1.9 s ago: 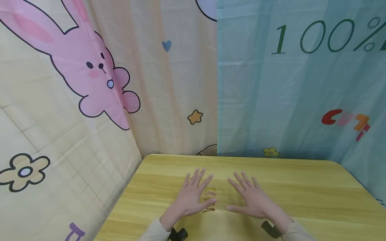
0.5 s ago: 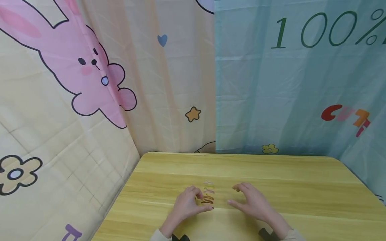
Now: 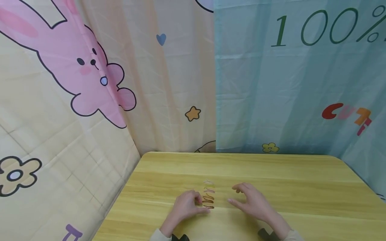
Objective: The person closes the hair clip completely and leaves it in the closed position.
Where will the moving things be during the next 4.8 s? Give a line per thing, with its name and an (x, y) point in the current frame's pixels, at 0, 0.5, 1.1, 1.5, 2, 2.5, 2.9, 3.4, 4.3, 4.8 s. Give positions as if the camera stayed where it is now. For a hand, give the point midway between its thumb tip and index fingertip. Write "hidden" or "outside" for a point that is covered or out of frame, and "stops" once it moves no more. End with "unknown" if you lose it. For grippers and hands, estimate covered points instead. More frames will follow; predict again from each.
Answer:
reddish-brown snap hair clip: (209, 208) (208, 208) (209, 208) (209, 209) (212, 202) (219, 198) (221, 200) (222, 200) stops
left hand: (204, 210) (204, 213) (204, 214) (204, 214) (207, 207) (214, 203) (217, 205) (218, 206) (219, 204) (218, 200)
right hand: (230, 196) (230, 195) (232, 192) (232, 192) (231, 193) (226, 198) (224, 203) (223, 205) (224, 204) (225, 202)

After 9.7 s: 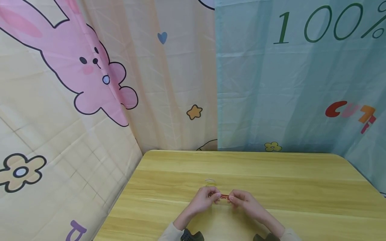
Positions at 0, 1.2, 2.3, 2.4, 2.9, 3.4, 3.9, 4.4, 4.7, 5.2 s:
reddish-brown snap hair clip: (224, 197) (224, 197) (225, 197) (225, 197) (224, 197) (225, 197) (226, 198) (226, 200) (226, 201) (229, 206)
left hand: (221, 198) (220, 198) (220, 198) (220, 198) (220, 198) (220, 199) (221, 200) (220, 202) (218, 199) (212, 193)

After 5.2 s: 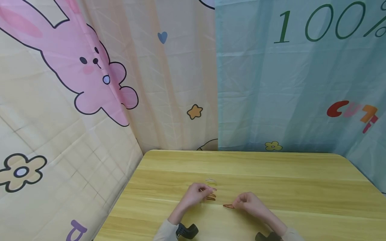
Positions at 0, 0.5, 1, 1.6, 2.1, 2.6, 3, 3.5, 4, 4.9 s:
left hand: (212, 193) (211, 193) (209, 195) (209, 194) (208, 194) (206, 193) (205, 192) (203, 196) (204, 199) (205, 200)
right hand: (233, 207) (234, 209) (234, 208) (234, 207) (234, 207) (233, 208) (234, 208) (233, 207) (233, 200) (234, 197)

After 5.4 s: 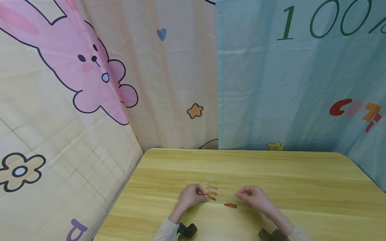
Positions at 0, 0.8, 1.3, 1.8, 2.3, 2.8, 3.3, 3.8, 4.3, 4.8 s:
reddish-brown snap hair clip: (210, 197) (211, 198) (211, 198) (213, 195) (221, 197) (224, 200) (224, 200) (225, 200) stops
left hand: (205, 199) (206, 200) (206, 201) (208, 199) (215, 201) (219, 204) (220, 205) (221, 203) (221, 200) (221, 199)
right hand: (235, 197) (234, 197) (234, 198) (233, 199) (231, 201) (228, 205) (227, 206) (228, 204) stops

